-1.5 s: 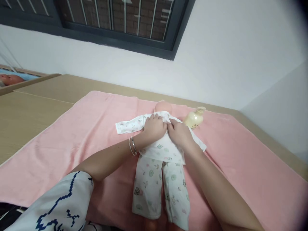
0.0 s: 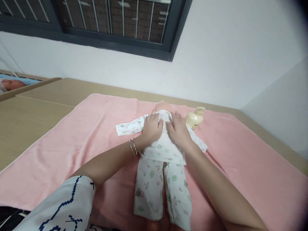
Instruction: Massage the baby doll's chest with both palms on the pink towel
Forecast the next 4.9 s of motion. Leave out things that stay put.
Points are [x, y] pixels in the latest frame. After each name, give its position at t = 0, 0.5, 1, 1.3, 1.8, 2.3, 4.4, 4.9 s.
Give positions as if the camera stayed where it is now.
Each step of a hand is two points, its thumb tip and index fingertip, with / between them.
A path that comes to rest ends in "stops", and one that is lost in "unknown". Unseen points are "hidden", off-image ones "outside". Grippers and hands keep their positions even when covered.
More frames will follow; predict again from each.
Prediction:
left hand: [161, 119]/[160, 114] [160, 118]/[160, 113] [159, 120]/[160, 115] [163, 122]/[166, 116] [179, 101]/[188, 105] [181, 109]/[190, 110] [165, 144]/[165, 129] outside/[232, 180]
right hand: [168, 121]/[170, 113] [166, 123]/[165, 113] [163, 125]/[160, 117] [175, 118]/[175, 107] [197, 118]/[197, 106] [197, 116]/[197, 107] unknown

